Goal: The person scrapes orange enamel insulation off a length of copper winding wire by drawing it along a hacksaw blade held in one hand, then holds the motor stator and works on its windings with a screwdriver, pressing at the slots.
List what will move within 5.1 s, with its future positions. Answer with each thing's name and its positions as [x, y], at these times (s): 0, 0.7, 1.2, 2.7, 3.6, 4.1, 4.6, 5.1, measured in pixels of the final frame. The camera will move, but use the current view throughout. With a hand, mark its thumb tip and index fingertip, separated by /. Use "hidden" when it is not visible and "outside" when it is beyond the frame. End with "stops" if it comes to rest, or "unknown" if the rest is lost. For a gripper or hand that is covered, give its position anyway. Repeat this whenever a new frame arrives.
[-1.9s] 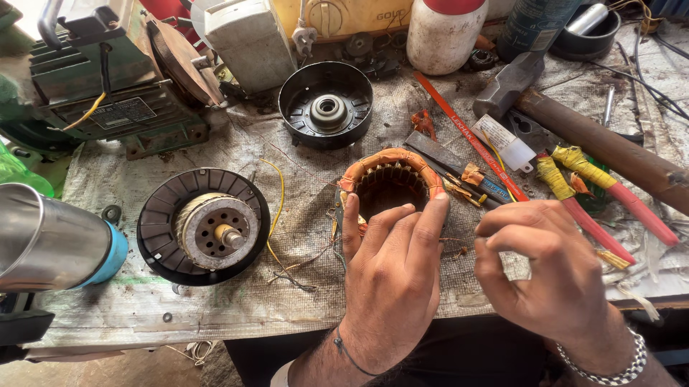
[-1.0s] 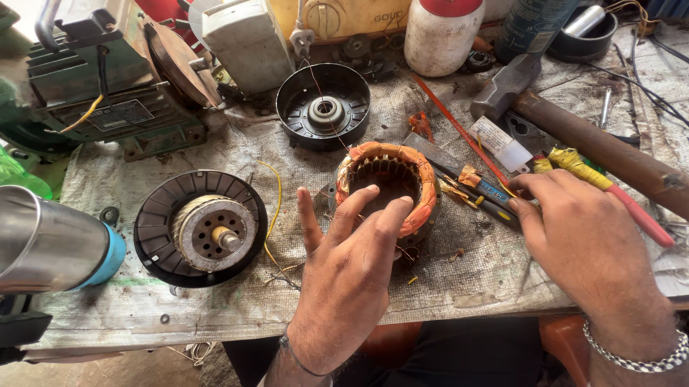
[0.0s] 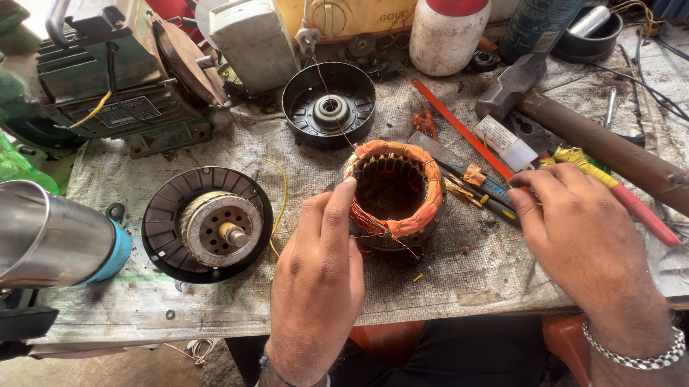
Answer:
orange-red hacksaw blade: [488, 157] [487, 162] [514, 158] [627, 102] [544, 241] [487, 245] [478, 252] [486, 264]
left hand: [346, 241]/[344, 178] [344, 235]/[333, 183] [348, 235]/[349, 203] [527, 284]/[534, 257] [478, 259]/[488, 241] [459, 269]/[460, 246] [437, 289]/[444, 245] [434, 294]/[456, 263]
right hand: [513, 196]/[526, 182] [515, 204]/[521, 193] [541, 197]/[541, 183] [641, 162]/[660, 130] [545, 241]/[544, 223] [502, 251]/[477, 237] [481, 266]/[461, 248] [494, 284]/[472, 267]

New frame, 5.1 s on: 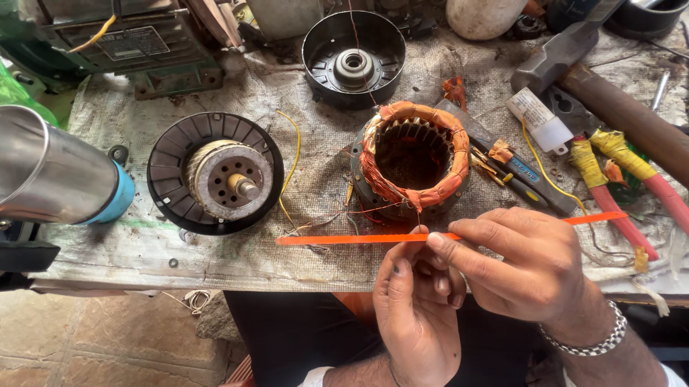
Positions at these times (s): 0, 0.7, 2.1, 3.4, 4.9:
orange-red hacksaw blade: [452, 234] [452, 228] [456, 229] [455, 241] [462, 245]
left hand: [398, 263]/[425, 233] [395, 274]/[410, 222] [392, 275]/[411, 222] [387, 279]/[411, 218] [373, 283]/[406, 236]
right hand: [461, 258]/[438, 237] [466, 240]/[449, 224] [461, 248]/[448, 230] [458, 249]/[440, 238] [462, 256]/[444, 246]

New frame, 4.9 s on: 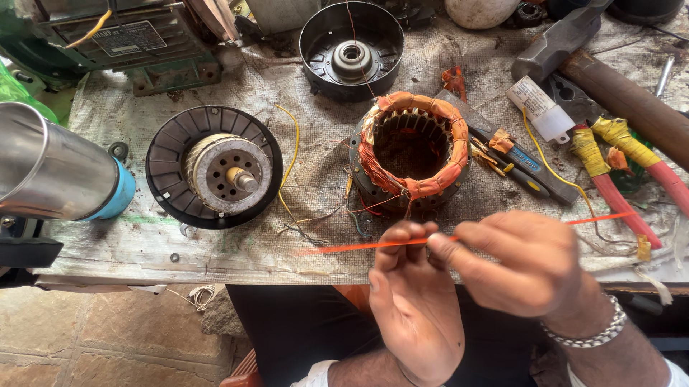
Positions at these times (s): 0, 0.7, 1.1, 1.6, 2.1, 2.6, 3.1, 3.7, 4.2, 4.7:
orange-red hacksaw blade: [461, 236] [442, 217] [439, 211] [436, 217] [429, 238] [439, 215] [440, 225] [443, 215] stops
left hand: [371, 276]/[404, 227] [369, 272]/[410, 206] [372, 275]/[415, 201] [365, 271]/[409, 213] [363, 276]/[398, 230] [367, 274]/[416, 210] [363, 276]/[411, 222] stops
right hand: [461, 248]/[443, 238] [455, 221]/[430, 201] [425, 228]/[405, 197] [428, 233]/[404, 211] [419, 258]/[410, 230] [440, 222]/[415, 208] [437, 235]/[415, 218] [448, 223]/[424, 200] [444, 226]/[419, 203] [447, 229]/[417, 207]

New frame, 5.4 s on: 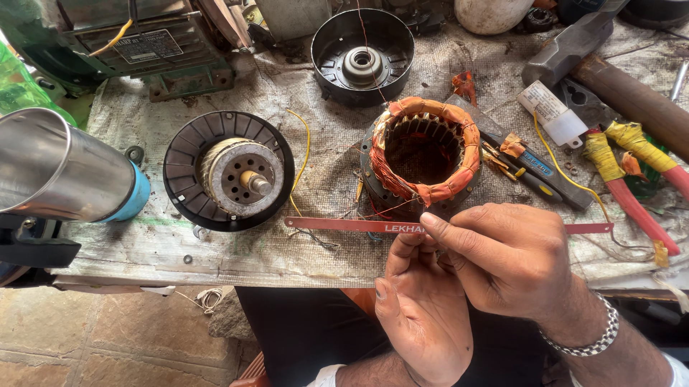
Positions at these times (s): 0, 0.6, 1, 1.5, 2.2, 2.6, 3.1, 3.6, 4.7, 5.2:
right hand: [447, 241]/[426, 217] [451, 241]/[428, 216] [449, 251]/[426, 225] [462, 228]/[436, 207] [459, 231]/[441, 207] [459, 229]/[435, 209] [453, 235]/[433, 218] [461, 228]/[438, 208] [456, 231]/[441, 205] [451, 228]/[436, 201]

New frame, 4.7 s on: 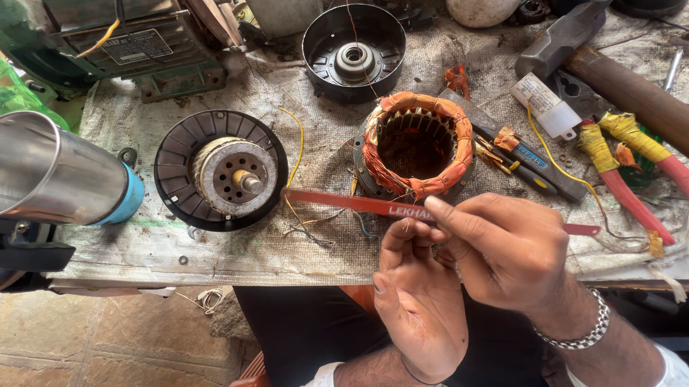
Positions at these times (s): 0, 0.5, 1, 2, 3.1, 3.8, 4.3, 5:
orange-red hacksaw blade: [444, 216] [447, 214] [448, 218] [446, 215] [441, 215] [444, 220] [444, 219] [441, 236]
left hand: [375, 279]/[415, 225] [367, 275]/[413, 212] [363, 272]/[411, 216] [363, 276]/[409, 211] [368, 281]/[409, 212] [371, 285]/[411, 214] [369, 291]/[411, 211] [365, 297]/[413, 216]
right hand: [449, 223]/[433, 198] [445, 220]/[428, 194] [443, 224]/[425, 206] [443, 220]/[428, 199] [443, 226]/[425, 204] [446, 223]/[429, 211] [444, 224]/[434, 215] [445, 240]/[429, 226]

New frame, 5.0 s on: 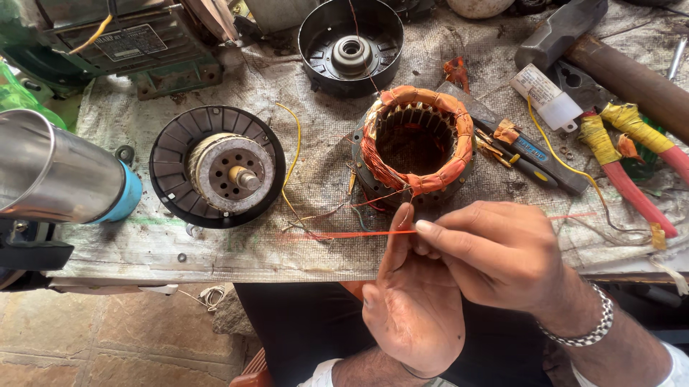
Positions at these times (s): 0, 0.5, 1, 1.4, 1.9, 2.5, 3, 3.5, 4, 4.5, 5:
orange-red hacksaw blade: [439, 229] [446, 214] [448, 222] [448, 213] [438, 225] [444, 202] [443, 212] [439, 223] stops
left hand: [364, 291]/[411, 209] [362, 295]/[408, 208] [361, 294]/[412, 207] [362, 295]/[409, 205] [364, 294]/[411, 212] [406, 244]/[393, 231] [403, 225]/[406, 224] [401, 227]/[401, 236] [403, 227]/[403, 236] stops
right hand: [443, 233]/[427, 220] [446, 225]/[432, 212] [446, 230]/[433, 217] [446, 219]/[437, 206] [437, 232]/[426, 215] [457, 205]/[459, 198] [446, 212]/[446, 204] [440, 224]/[441, 216] [442, 224]/[441, 218] [438, 224]/[441, 216] [444, 225]/[443, 214]

